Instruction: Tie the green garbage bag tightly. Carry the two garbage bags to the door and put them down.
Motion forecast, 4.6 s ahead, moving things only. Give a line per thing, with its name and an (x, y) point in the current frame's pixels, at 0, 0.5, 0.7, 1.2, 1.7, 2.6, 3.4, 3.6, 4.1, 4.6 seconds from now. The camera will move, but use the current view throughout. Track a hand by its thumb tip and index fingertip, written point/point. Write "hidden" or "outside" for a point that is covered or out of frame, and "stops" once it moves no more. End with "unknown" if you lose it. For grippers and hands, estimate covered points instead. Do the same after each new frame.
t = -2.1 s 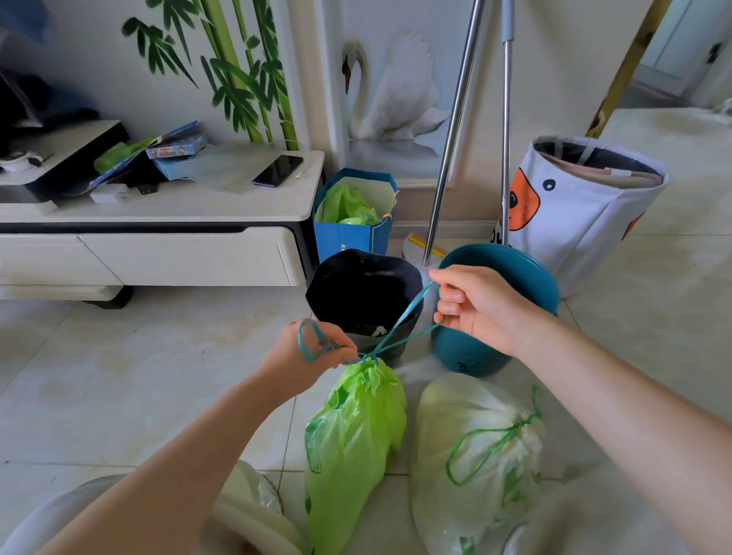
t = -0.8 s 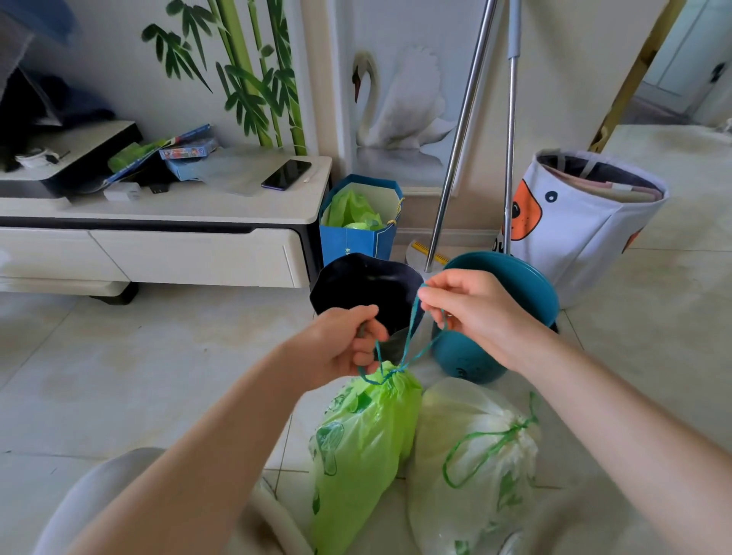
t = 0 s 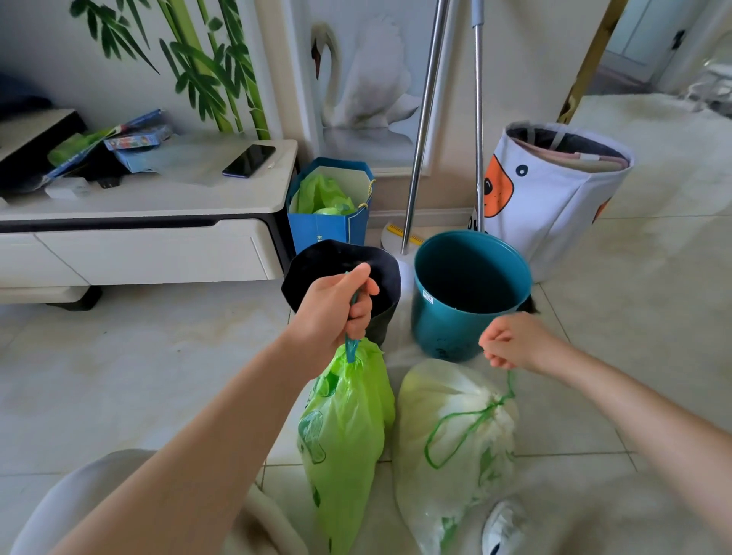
green garbage bag: (347, 433) (348, 434) (348, 436) (341, 443) (370, 459) (709, 344) hidden hidden hidden hidden
white garbage bag with green drawstring: (453, 449) (455, 449) (450, 450) (447, 456) (484, 482) outside hidden hidden hidden hidden
left hand: (368, 266)/(374, 293) (367, 271)/(377, 297) (373, 273)/(381, 299) (378, 285)/(387, 308) (444, 302)/(442, 332) outside unknown
right hand: (496, 344)/(488, 356) (518, 378)/(535, 391) (473, 370)/(484, 377) (466, 393)/(459, 402) (527, 337)/(546, 347) outside unknown

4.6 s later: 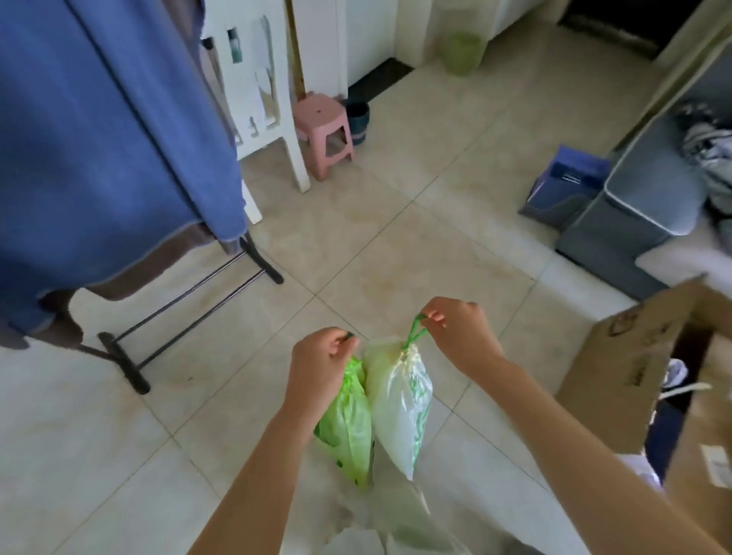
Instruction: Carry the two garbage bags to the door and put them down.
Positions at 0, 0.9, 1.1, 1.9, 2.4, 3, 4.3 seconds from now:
green garbage bag: (347, 420) (441, 125) (462, 85) outside outside outside outside
white garbage bag with green drawstring: (400, 403) (476, 132) (494, 94) (562, 5) outside outside outside
left hand: (355, 339)/(354, 349) (452, 89)/(453, 95) (478, 50)/(474, 59) outside outside outside outside
right hand: (426, 320)/(419, 322) (509, 87)/(504, 91) (531, 53)/(525, 57) outside outside outside outside

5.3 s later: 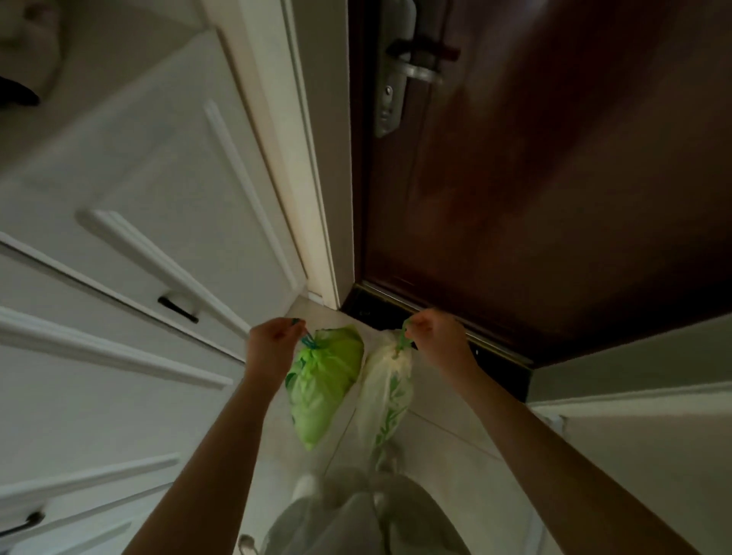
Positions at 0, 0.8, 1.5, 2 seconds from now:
green garbage bag: (321, 380) (312, 287) (334, 288) (338, 295)
white garbage bag with green drawstring: (385, 389) (369, 276) (359, 269) (359, 271)
left hand: (301, 325)/(305, 329) (291, 274)/(293, 274) (314, 265)/(314, 267) (331, 289)/(325, 287)
right hand: (408, 325)/(406, 329) (386, 251)/(389, 257) (365, 254)/(369, 250) (365, 264)/(370, 259)

